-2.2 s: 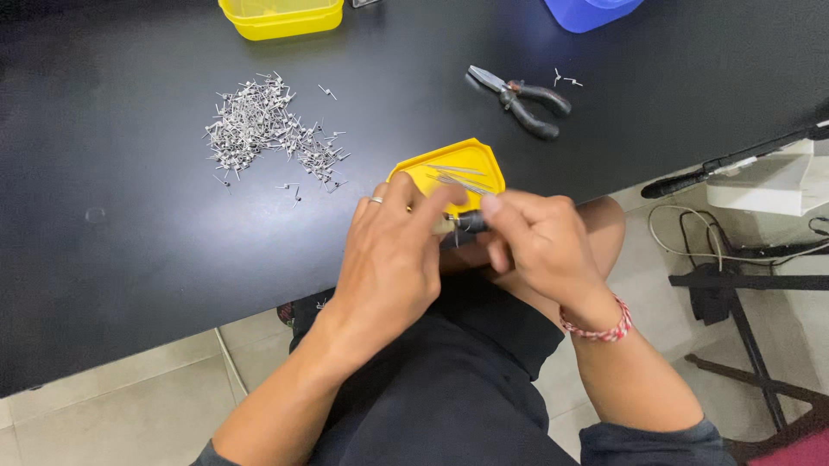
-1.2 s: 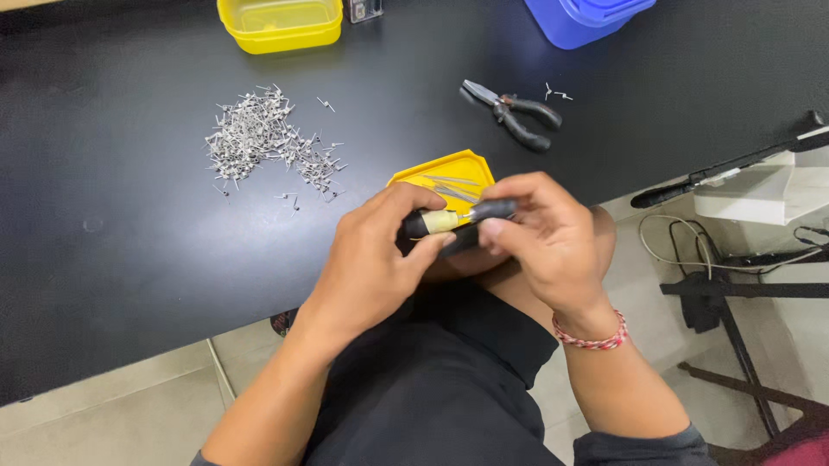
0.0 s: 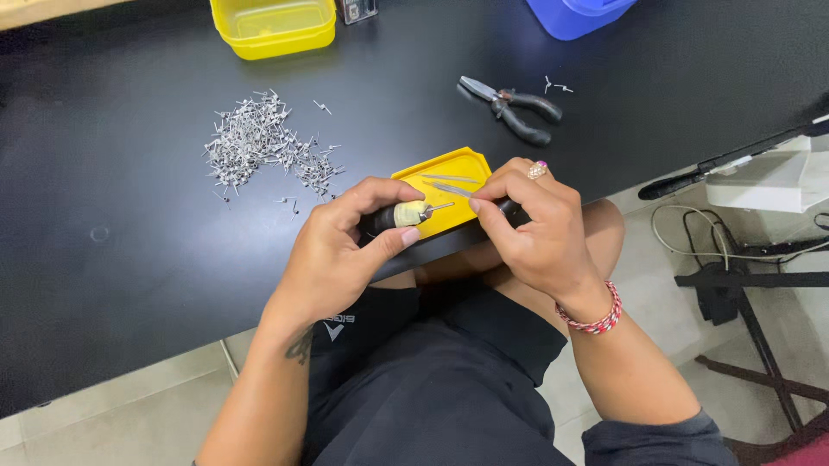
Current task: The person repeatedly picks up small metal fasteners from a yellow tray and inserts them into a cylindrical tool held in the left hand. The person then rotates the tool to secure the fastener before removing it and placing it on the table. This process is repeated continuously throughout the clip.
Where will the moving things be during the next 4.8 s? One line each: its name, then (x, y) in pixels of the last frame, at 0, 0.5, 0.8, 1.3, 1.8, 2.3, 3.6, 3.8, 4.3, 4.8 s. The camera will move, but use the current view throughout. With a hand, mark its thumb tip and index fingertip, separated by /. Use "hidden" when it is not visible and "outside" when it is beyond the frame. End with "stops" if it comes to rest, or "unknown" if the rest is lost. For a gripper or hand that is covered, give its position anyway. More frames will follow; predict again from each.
black-handled mandrel tool with yellow tape: (399, 215) (427, 237) (426, 238) (412, 232) (427, 235) (430, 239) (430, 230) (425, 225) (286, 208) (389, 224)
black cylindrical winding tool: (508, 206) (503, 262) (499, 266) (479, 241) (472, 220) (474, 229) (468, 219) (480, 213) (497, 207) (496, 224)
thin metal pin: hidden (462, 249) (459, 248) (438, 235) (457, 233) (451, 235) (446, 224) (454, 219) hidden hidden
left hand: (414, 232)/(419, 201) (430, 249)/(454, 224) (427, 248)/(453, 225) (424, 240)/(439, 218) (435, 246)/(447, 228) (435, 250)/(441, 233) (416, 236)/(447, 212) (419, 239)/(424, 213) (313, 219)/(278, 219) (400, 236)/(398, 205)
right hand: (481, 195)/(482, 205) (470, 239)/(473, 246) (468, 239)/(465, 247) (455, 234)/(456, 231) (473, 229)/(468, 225) (473, 244)/(474, 215) (460, 233)/(469, 211) (473, 222)/(479, 213) (474, 200)/(475, 201) (473, 212)/(476, 223)

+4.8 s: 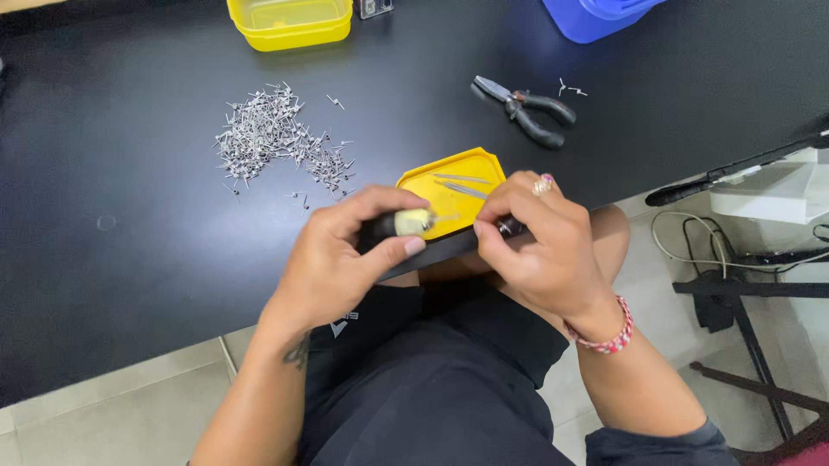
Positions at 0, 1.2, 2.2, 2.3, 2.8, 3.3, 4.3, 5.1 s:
black-handled mandrel tool with yellow tape: (403, 223) (430, 239) (441, 243) (452, 247) (448, 241) (448, 231) (318, 202) (434, 249)
black cylindrical winding tool: (510, 227) (496, 260) (485, 233) (481, 241) (483, 234) (485, 222) (502, 198) (528, 277)
left hand: (414, 236)/(413, 204) (451, 250)/(458, 231) (444, 254)/(450, 235) (435, 253)/(464, 219) (430, 241)/(467, 226) (431, 241)/(467, 213) (334, 209)/(313, 203) (436, 261)/(465, 242)
right hand: (487, 214)/(491, 225) (473, 243)/(470, 242) (486, 245)/(485, 219) (490, 223)/(490, 250) (496, 204)/(490, 269) (487, 224)/(477, 211) (484, 191)/(485, 193) (493, 261)/(489, 263)

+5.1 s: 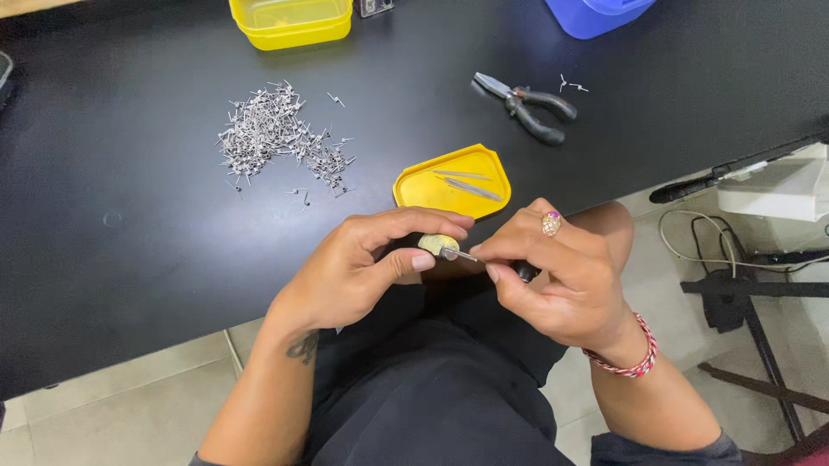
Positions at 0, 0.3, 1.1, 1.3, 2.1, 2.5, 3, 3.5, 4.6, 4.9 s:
black-handled mandrel tool with yellow tape: (431, 243) (432, 244) (422, 232) (431, 234) (444, 239) (442, 237) (443, 229) (415, 213) (414, 218) (433, 238)
black cylindrical winding tool: (525, 271) (520, 273) (492, 219) (484, 217) (472, 233) (479, 231) (478, 221) (526, 185) (519, 212) (512, 261)
thin metal pin: (468, 256) (468, 258) (448, 234) (457, 236) (457, 243) (456, 238) (456, 229) hidden hidden hidden
left hand: (432, 255)/(462, 236) (431, 255)/(463, 236) (430, 243)/(442, 223) (437, 244)/(450, 226) (426, 241)/(459, 226) (427, 236)/(464, 224) (423, 243)/(463, 214) (438, 227)/(430, 195) (416, 230)/(432, 203) (434, 251)/(463, 230)
right hand: (489, 256)/(485, 257) (490, 256)/(470, 254) (492, 228)/(487, 207) (489, 222)/(473, 224) (498, 210)/(500, 276) (490, 200)/(481, 255) (488, 211)/(488, 242) (514, 202)/(515, 168) (488, 198)/(493, 206) (480, 242)/(483, 253)

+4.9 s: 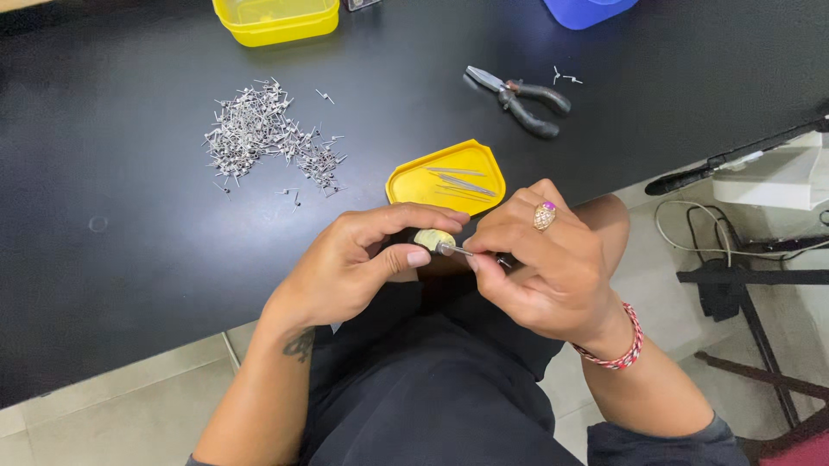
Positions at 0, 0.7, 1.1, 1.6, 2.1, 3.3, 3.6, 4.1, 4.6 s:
black-handled mandrel tool with yellow tape: (426, 238) (417, 235) (411, 228) (431, 239) (438, 237) (429, 221) (397, 207) (320, 195) (423, 239)
black cylindrical winding tool: (506, 260) (488, 261) (482, 213) (470, 231) (470, 230) (470, 215) (549, 165) (496, 189) (515, 254)
thin metal pin: (462, 251) (444, 236) (441, 231) (452, 244) (451, 242) (455, 217) hidden hidden hidden
left hand: (427, 251)/(457, 229) (437, 250)/(452, 224) (423, 239)/(434, 216) (435, 252)/(447, 234) (422, 241)/(455, 221) (419, 230)/(432, 208) (419, 216)/(412, 194) (339, 202)/(324, 195) (426, 252)/(450, 220)
right hand: (474, 241)/(478, 252) (454, 242)/(448, 242) (489, 224)/(487, 207) (474, 238)/(480, 215) (493, 202)/(508, 286) (476, 207)/(483, 229) (536, 179)/(556, 156) (478, 182)/(482, 187) (479, 231)/(485, 243)

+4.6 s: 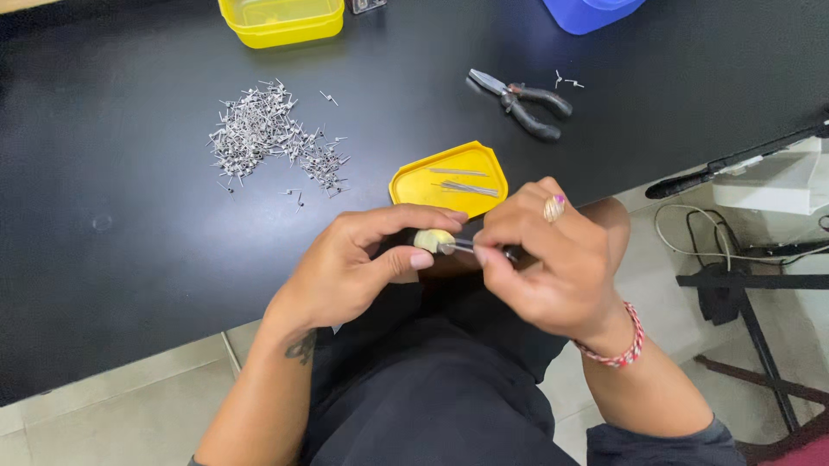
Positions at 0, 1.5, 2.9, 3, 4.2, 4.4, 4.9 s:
black-handled mandrel tool with yellow tape: (425, 239) (429, 236) (434, 231) (433, 228) (318, 195) (363, 205) (437, 243)
black cylindrical winding tool: (516, 255) (485, 221) (472, 226) (467, 222) (498, 193) (509, 193) (512, 265)
thin metal pin: (464, 249) (457, 239) (449, 227) (451, 230) hidden hidden hidden
left hand: (428, 253)/(452, 221) (438, 248)/(448, 231) (425, 236)/(451, 221) (424, 238)/(434, 213) (337, 201)/(318, 191) (391, 225)/(373, 178) (440, 255)/(468, 233)
right hand: (480, 232)/(486, 244) (486, 226)/(473, 235) (470, 234)/(477, 214) (466, 228)/(476, 209) (483, 185)/(483, 190) (488, 185)/(490, 188) (485, 243)/(490, 256)

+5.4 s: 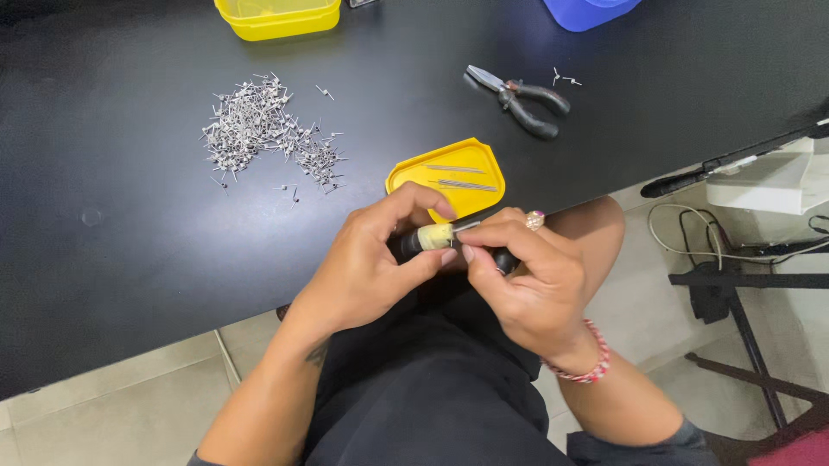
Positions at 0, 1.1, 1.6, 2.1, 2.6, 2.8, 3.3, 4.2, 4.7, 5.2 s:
black-handled mandrel tool with yellow tape: (425, 239) (432, 239) (444, 232) (436, 225) (439, 220) (432, 218) (287, 194) (430, 235) (423, 236) (413, 225)
black cylindrical winding tool: (503, 259) (472, 232) (478, 226) (472, 220) (477, 213) (485, 209) (508, 190) (514, 258) (507, 256) (488, 221)
thin metal pin: (455, 239) (454, 239) (454, 229) (449, 220) (454, 217) (460, 214) hidden hidden hidden hidden
thin metal pin: hidden hidden hidden hidden hidden hidden hidden (468, 247) (456, 232) (446, 229)
left hand: (452, 255)/(442, 229) (436, 249)/(447, 235) (424, 237)/(456, 221) (422, 228)/(452, 213) (432, 230)/(454, 205) (441, 224)/(432, 205) (313, 208)/(275, 213) (432, 249)/(458, 220) (444, 253)/(444, 226) (426, 237)/(436, 214)
right hand: (464, 245)/(459, 242) (481, 237)/(484, 211) (486, 219)/(478, 236) (463, 239)/(475, 203) (466, 227)/(476, 203) (480, 216)/(483, 204) (484, 187)/(483, 174) (484, 239)/(489, 250) (465, 248)/(457, 243) (490, 236)/(487, 214)

